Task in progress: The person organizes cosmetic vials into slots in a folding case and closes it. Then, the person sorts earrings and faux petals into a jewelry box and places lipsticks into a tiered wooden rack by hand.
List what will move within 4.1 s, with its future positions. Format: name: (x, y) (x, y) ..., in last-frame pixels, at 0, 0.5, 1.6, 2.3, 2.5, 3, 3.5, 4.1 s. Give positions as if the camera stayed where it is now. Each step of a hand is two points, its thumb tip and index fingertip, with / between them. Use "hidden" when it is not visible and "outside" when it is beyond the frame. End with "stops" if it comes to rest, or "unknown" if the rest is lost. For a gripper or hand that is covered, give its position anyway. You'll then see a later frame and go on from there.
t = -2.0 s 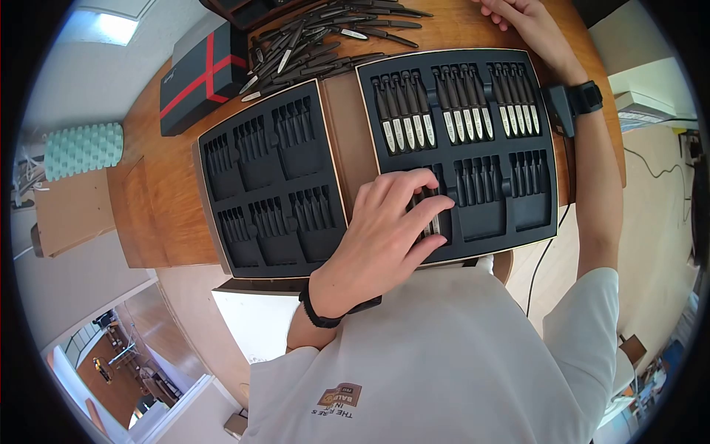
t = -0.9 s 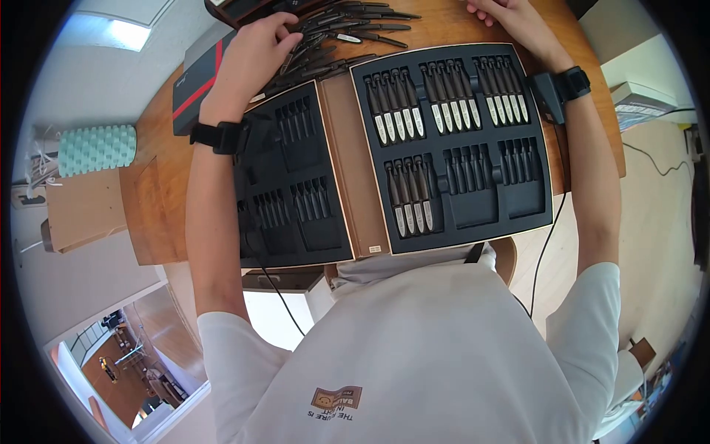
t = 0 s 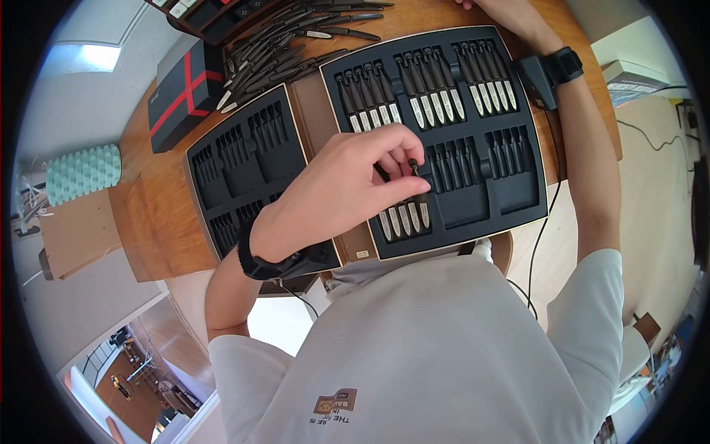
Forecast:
left hand: (420, 191)/(412, 169) (417, 211)/(415, 163) (395, 249)/(405, 214) (395, 270)/(401, 234) (394, 264)/(410, 229) (404, 257)/(409, 228) (407, 263)/(410, 228) (406, 267)/(414, 228)

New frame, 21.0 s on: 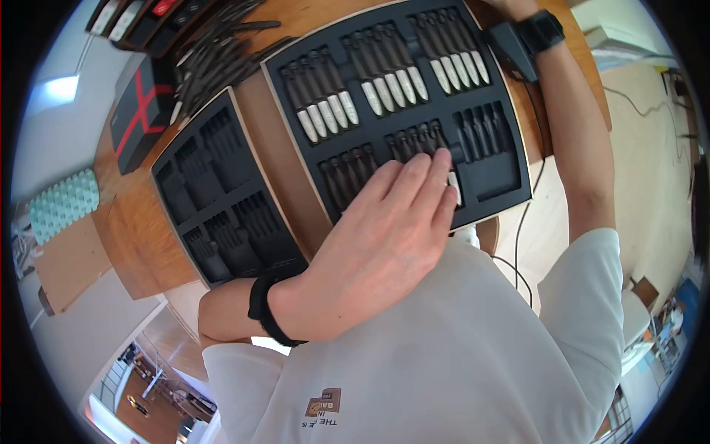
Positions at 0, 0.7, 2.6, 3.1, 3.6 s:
dark vial with pale tip: (448, 164) (446, 142) stops
left hand: (421, 226)/(434, 189) (254, 35)/(253, 18) unknown

